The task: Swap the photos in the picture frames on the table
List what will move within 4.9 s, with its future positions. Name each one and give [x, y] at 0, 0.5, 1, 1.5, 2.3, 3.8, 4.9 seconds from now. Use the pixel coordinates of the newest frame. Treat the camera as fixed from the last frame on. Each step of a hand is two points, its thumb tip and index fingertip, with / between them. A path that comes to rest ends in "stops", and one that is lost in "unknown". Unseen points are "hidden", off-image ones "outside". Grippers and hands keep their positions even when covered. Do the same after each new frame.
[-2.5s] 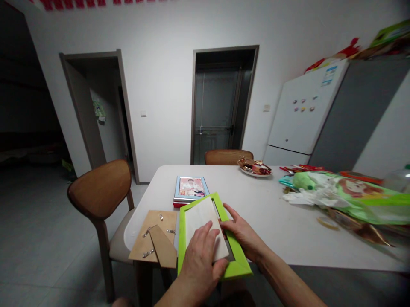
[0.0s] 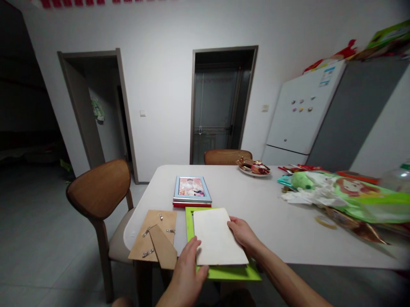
lime green picture frame: [217, 241] [217, 241] [217, 241] [217, 241] [217, 241] [210, 239] [208, 237]
brown backing board with stand: [155, 237] [155, 237] [155, 237] [155, 237] [155, 235] [210, 239] [208, 237]
left hand: [201, 267]/[200, 240] [206, 282]/[206, 251] [204, 282]/[208, 252] [205, 283]/[210, 266] [170, 280]/[177, 245] [212, 274]/[209, 250] [208, 285]/[204, 251]
right hand: [226, 225]/[217, 220] [224, 223]/[224, 225] [225, 223]/[224, 224] [226, 223]/[224, 224] [208, 233]/[206, 224] [229, 262]/[221, 248] [212, 238]/[205, 233]

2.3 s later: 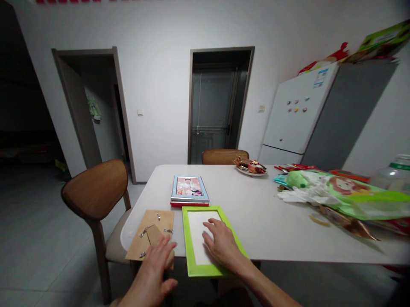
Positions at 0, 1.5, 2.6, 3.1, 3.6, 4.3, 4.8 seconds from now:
brown backing board with stand: [152, 235] [207, 239] [205, 237] stops
left hand: [168, 280]/[175, 246] [210, 274]/[206, 250] [205, 284]/[202, 251] [206, 284]/[204, 257] [205, 284]/[203, 261] [204, 284]/[202, 253] [204, 282]/[201, 249]
right hand: [206, 233]/[203, 224] [227, 261]/[218, 248] [209, 238]/[203, 233] [196, 242]/[192, 241] [197, 235]/[192, 234] [195, 213]/[194, 216] [198, 208]/[198, 209]

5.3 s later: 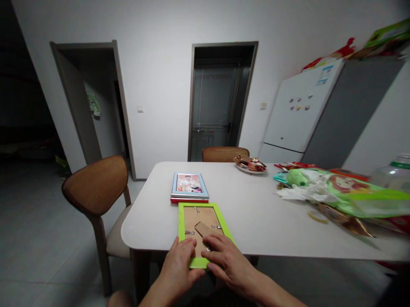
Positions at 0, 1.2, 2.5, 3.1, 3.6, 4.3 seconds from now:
lime green picture frame: [203, 232] [250, 212] [247, 217] stops
light blue picture frame: [190, 185] [190, 185] [188, 188] [208, 205] [197, 239] [197, 233]
left hand: [201, 272]/[200, 244] [246, 224]/[226, 196] [182, 202]/[181, 202] [204, 230]/[202, 209] [217, 273]/[228, 258] [190, 271]/[194, 247]
right hand: [209, 268]/[202, 263] [262, 222]/[261, 212] [193, 204]/[191, 199] [219, 198]/[218, 189] [216, 233]/[215, 213] [216, 232]/[211, 226]

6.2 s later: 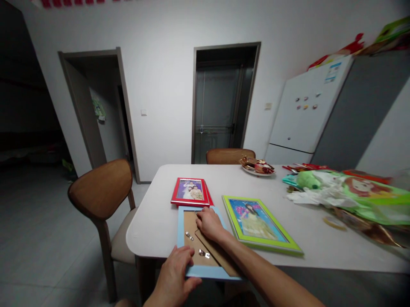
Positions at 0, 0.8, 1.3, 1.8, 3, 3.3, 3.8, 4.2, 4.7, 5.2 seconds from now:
brown backing board with stand: [204, 238] [203, 238] [205, 232] [165, 233] [152, 240] stops
pink portrait photo: hidden hidden hidden [206, 237] [201, 227] [175, 234] [177, 238] [178, 238] [188, 226] [210, 237]
left hand: [195, 282]/[196, 255] [195, 280]/[196, 253] [193, 262]/[190, 241] [148, 232]/[145, 224] [207, 256]/[210, 232] [165, 242]/[160, 227] [163, 261]/[160, 246] [179, 269]/[184, 242] [176, 231]/[180, 223] [195, 270]/[196, 247]
right hand: [198, 218]/[198, 220] [202, 232]/[202, 231] [210, 239]/[205, 226] [218, 229]/[216, 222] [218, 222]/[220, 202] [226, 231]/[223, 219] [223, 236]/[221, 231] [198, 238]/[192, 222] [199, 224]/[194, 216] [222, 226]/[215, 215]

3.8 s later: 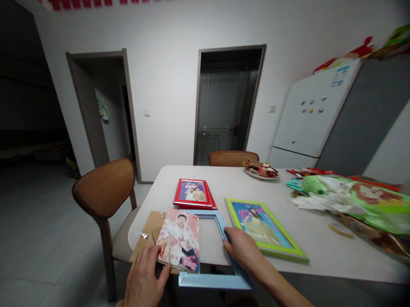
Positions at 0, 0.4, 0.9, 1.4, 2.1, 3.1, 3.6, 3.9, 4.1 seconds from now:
brown backing board with stand: [152, 239] [152, 239] [152, 239] [152, 239] [152, 239] [183, 236] [207, 241] stops
pink portrait photo: [179, 240] [180, 239] [191, 227] [212, 240] [207, 241] [210, 224] hidden hidden hidden
left hand: [164, 262]/[162, 246] [180, 271]/[186, 244] [179, 232]/[183, 224] [197, 273]/[198, 249] [196, 268]/[203, 259] [170, 262]/[176, 240] [200, 270]/[201, 252] [200, 273]/[201, 253] [203, 277]/[202, 255]
right hand: [226, 239]/[224, 234] [200, 240]/[194, 223] [201, 226]/[197, 218] [224, 229]/[218, 217] [216, 234]/[217, 236] [204, 264]/[190, 244] [231, 266]/[217, 248] [233, 267]/[219, 250] [231, 269]/[218, 252]

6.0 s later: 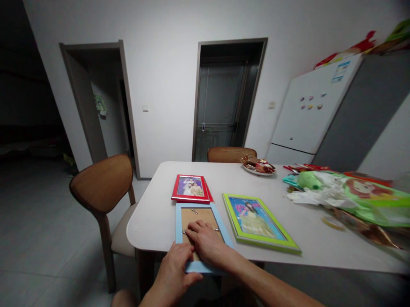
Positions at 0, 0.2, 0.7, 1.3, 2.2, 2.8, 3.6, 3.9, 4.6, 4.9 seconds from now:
light blue picture frame: [202, 235] [203, 234] [202, 234] [201, 233] [201, 237] [206, 240] [224, 204] [259, 211] [258, 218] [258, 218]
pink portrait photo: hidden hidden hidden hidden hidden hidden [226, 202] [258, 210] [258, 216] [258, 216]
left hand: [199, 277]/[196, 262] [200, 276]/[197, 262] [197, 272]/[196, 254] [194, 271]/[195, 254] [197, 283]/[196, 254] [200, 287]/[201, 260] [227, 215]/[215, 200] [241, 227]/[235, 212] [200, 216]/[195, 208] [185, 208]/[183, 207]
right hand: [191, 243]/[186, 237] [190, 243]/[187, 239] [204, 247]/[197, 251] [214, 283]/[200, 262] [195, 209]/[197, 211] [200, 204]/[200, 209] [241, 213]/[235, 207] [275, 208]/[272, 203] [205, 205]/[203, 195] [194, 205]/[191, 201]

